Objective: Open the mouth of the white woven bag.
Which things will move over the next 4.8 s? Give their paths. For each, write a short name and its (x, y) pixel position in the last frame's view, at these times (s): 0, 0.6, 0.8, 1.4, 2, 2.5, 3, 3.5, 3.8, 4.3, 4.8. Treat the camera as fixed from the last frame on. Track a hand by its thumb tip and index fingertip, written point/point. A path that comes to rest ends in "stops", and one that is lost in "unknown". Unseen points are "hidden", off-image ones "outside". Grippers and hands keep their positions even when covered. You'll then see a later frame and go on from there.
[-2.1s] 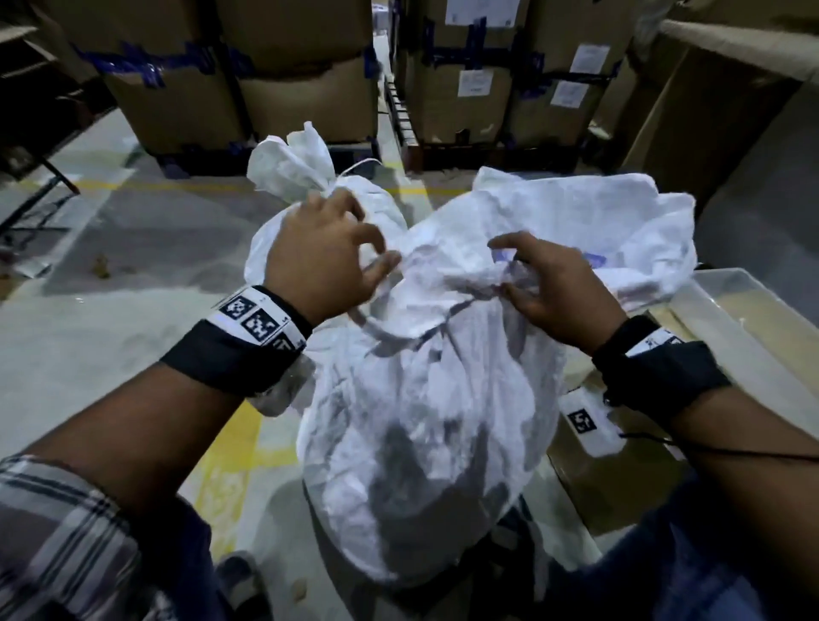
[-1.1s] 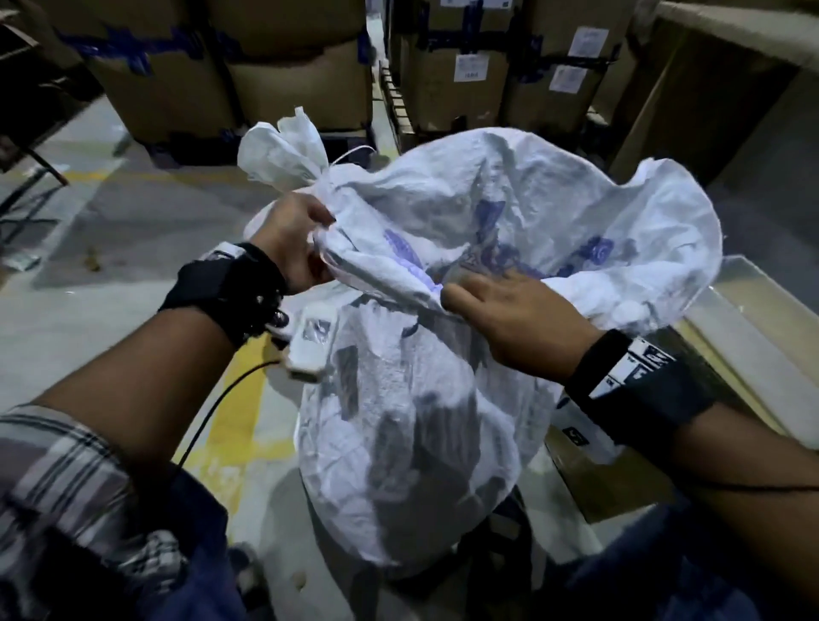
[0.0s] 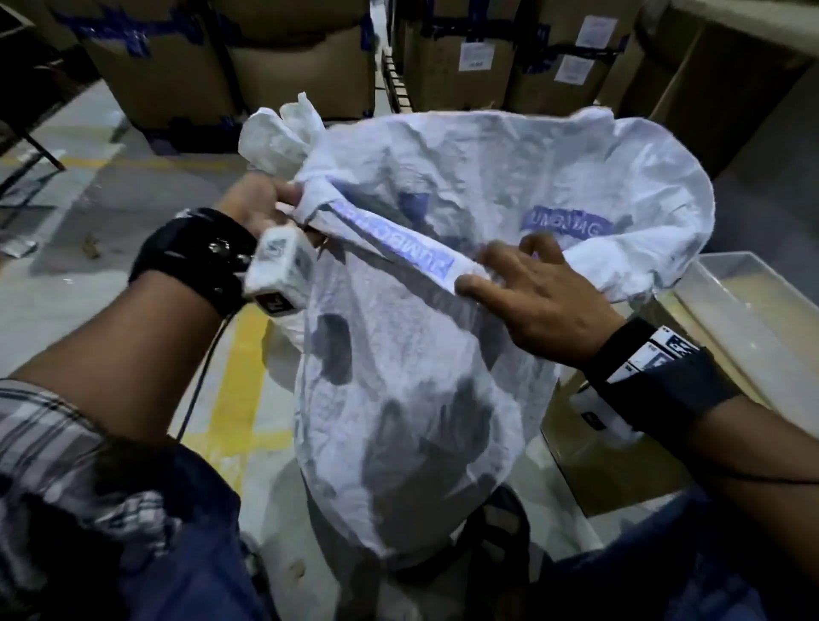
white woven bag with blue print: (422, 333) (421, 347) (421, 348) (401, 318) (426, 335) (437, 347) (406, 345) (363, 370) (311, 370) (315, 442) (323, 419)
left hand: (305, 203)/(329, 204) (370, 181)/(363, 196) (383, 239)/(348, 257) (289, 201)/(323, 211) (462, 292)/(460, 272) (466, 303)/(461, 304) (379, 260)/(384, 277) (285, 256)/(305, 280) (180, 227)/(183, 241) (352, 420)/(345, 372) (361, 351)/(371, 328)
right hand: (493, 283)/(462, 277) (490, 297)/(463, 290) (491, 295)/(458, 277) (482, 258)/(464, 259) (509, 291)/(517, 283) (536, 261)/(545, 273) (535, 265)/(553, 236) (470, 270)/(466, 274) (465, 275)/(445, 268) (425, 289)/(407, 292) (460, 254)/(479, 235)

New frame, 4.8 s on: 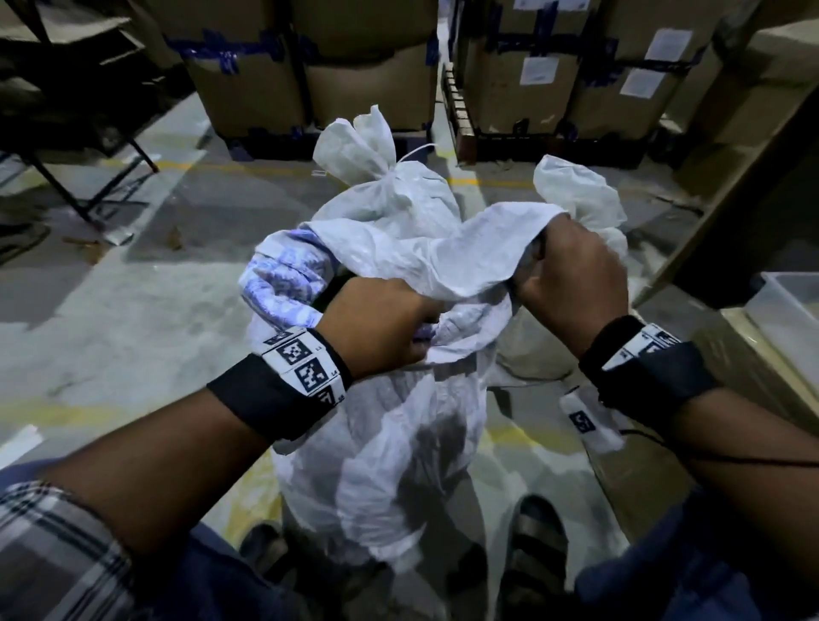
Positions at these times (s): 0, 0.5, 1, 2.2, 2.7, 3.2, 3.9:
white woven bag with blue print: (384, 397) (380, 394) (356, 353) (385, 397) (384, 409) (380, 344) (374, 355)
left hand: (423, 337)/(433, 318) (411, 343)/(409, 327) (335, 263)/(348, 251) (381, 348)/(381, 307) (419, 357)/(424, 331) (316, 271)/(321, 251) (326, 285)/(338, 270)
right hand: (522, 255)/(541, 238) (513, 274)/(509, 286) (520, 265)/(533, 248) (474, 286)/(502, 265) (465, 299)/(465, 307) (523, 266)/(521, 257) (483, 293)/(482, 292)

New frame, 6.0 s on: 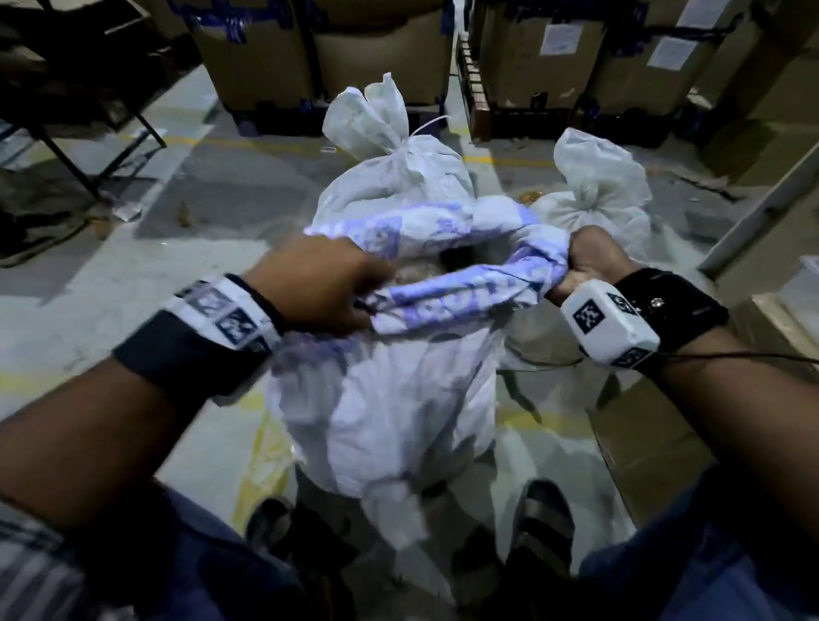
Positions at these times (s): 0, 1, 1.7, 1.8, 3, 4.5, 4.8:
white woven bag with blue print: (397, 352) (404, 344) (425, 355) (424, 354) (436, 353) (374, 385) (369, 413)
left hand: (378, 313)/(361, 286) (308, 246)/(304, 233) (353, 272)/(360, 263) (356, 271)/(367, 258) (414, 314)/(404, 301) (467, 351)/(430, 323) (473, 407)/(446, 332)
right hand: (531, 233)/(483, 247) (524, 267)/(515, 266) (443, 318)/(453, 279) (461, 306)/(460, 279) (472, 314)/(468, 303) (472, 281)/(491, 264) (485, 271)/(477, 272)

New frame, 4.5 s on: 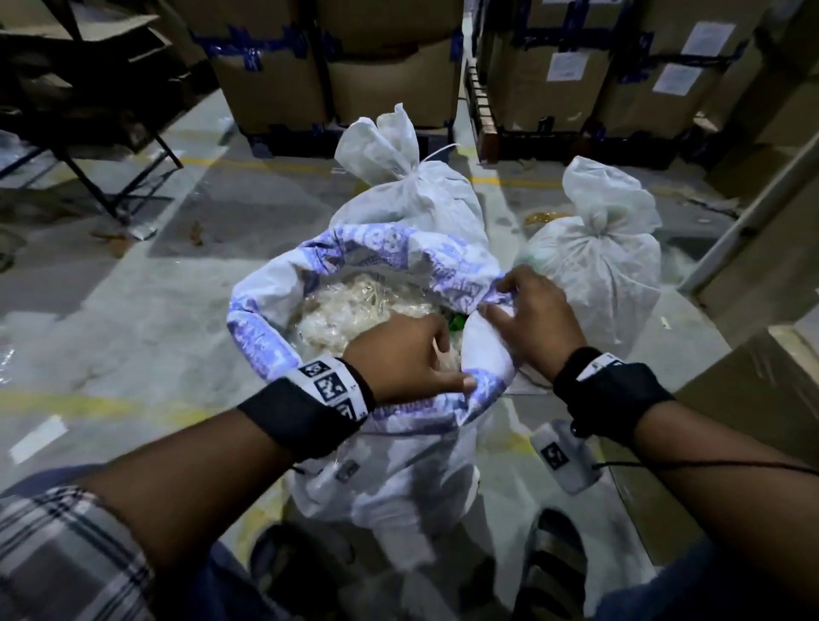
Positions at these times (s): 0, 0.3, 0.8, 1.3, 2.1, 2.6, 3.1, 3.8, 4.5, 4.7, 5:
white woven bag with blue print: (384, 416) (378, 444) (404, 401) (402, 400) (400, 411) (392, 411) (385, 398) (385, 402) (382, 398) (389, 390) (377, 383)
left hand: (479, 385)/(441, 355) (485, 443)/(457, 363) (404, 351)/(432, 315) (394, 353)/(425, 324) (412, 391)/(416, 338) (265, 322)/(266, 336) (255, 296)/(256, 307) (335, 308)/(292, 302) (286, 284)/(316, 290) (293, 279)/(308, 306) (256, 282)/(256, 289)
right hand: (483, 311)/(501, 294) (496, 301)/(488, 302) (537, 283)/(521, 261) (524, 278)/(506, 281) (505, 295)/(528, 313) (510, 301)/(496, 301) (519, 290)/(528, 293) (425, 364)/(427, 364) (462, 323)/(491, 309) (507, 313)/(527, 323) (506, 317)/(493, 301)

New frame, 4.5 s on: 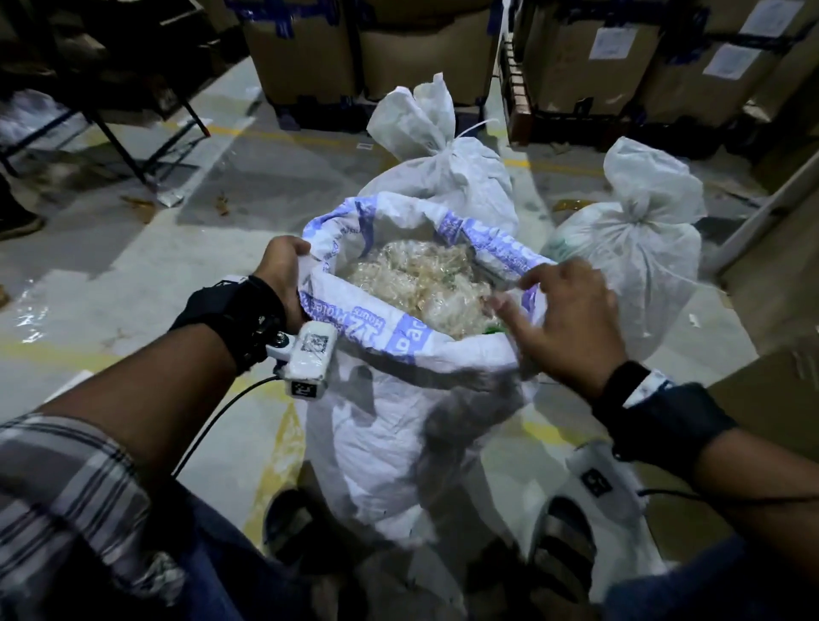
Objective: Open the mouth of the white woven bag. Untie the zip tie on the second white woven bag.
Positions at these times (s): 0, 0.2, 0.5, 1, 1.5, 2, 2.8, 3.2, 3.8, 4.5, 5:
white woven bag with blue print: (409, 371) (415, 366) (404, 357) (385, 366) (382, 370) (385, 348) (391, 383) (368, 393) (267, 298) (197, 270) (193, 269)
left hand: (319, 251)/(349, 260) (326, 248)/(339, 276) (288, 249)/(288, 256) (270, 245)/(296, 249) (303, 255)/(311, 257) (275, 249)/(297, 249) (275, 280)/(269, 292) (300, 328)/(280, 325) (140, 182)/(132, 182) (146, 271)/(156, 285) (138, 253)/(103, 254)
right hand: (497, 301)/(527, 289) (541, 295)/(560, 307) (543, 297)/(528, 282) (539, 284)/(552, 256) (438, 381)/(452, 354) (462, 314)/(460, 324) (515, 323)/(509, 312) (455, 349)/(458, 356) (352, 222)/(347, 220) (239, 216)/(248, 218) (277, 222)/(285, 221)

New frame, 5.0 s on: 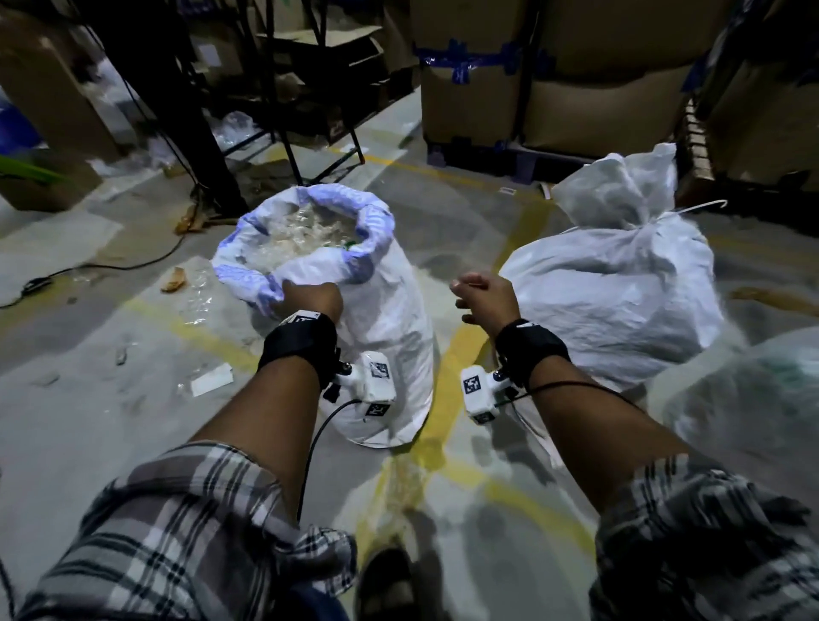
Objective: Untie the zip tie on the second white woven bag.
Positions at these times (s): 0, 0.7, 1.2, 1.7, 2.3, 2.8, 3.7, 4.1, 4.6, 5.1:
white woven bag with blue print: (352, 307) (336, 293) stops
white woven bag with zip tie: (614, 288) (614, 288) (601, 302) (604, 367) (674, 565) (654, 560) (641, 541) (634, 571) (642, 593) (646, 582)
left hand: (321, 293)/(288, 286) (513, 312)/(499, 283) (555, 341)/(552, 334) (589, 334)/(589, 329) (678, 444)/(729, 429) (712, 423)/(726, 417) (664, 393)/(699, 395) (641, 426)/(678, 431) (697, 481)/(716, 483) (686, 455)/(707, 439)
right hand: (454, 284)/(459, 282) (600, 310)/(598, 297) (643, 305)/(665, 297) (642, 360)/(657, 378) outside (740, 471)/(729, 441) (692, 478)/(725, 481) (690, 507)/(724, 534) (727, 500)/(751, 521) (722, 523)/(721, 534)

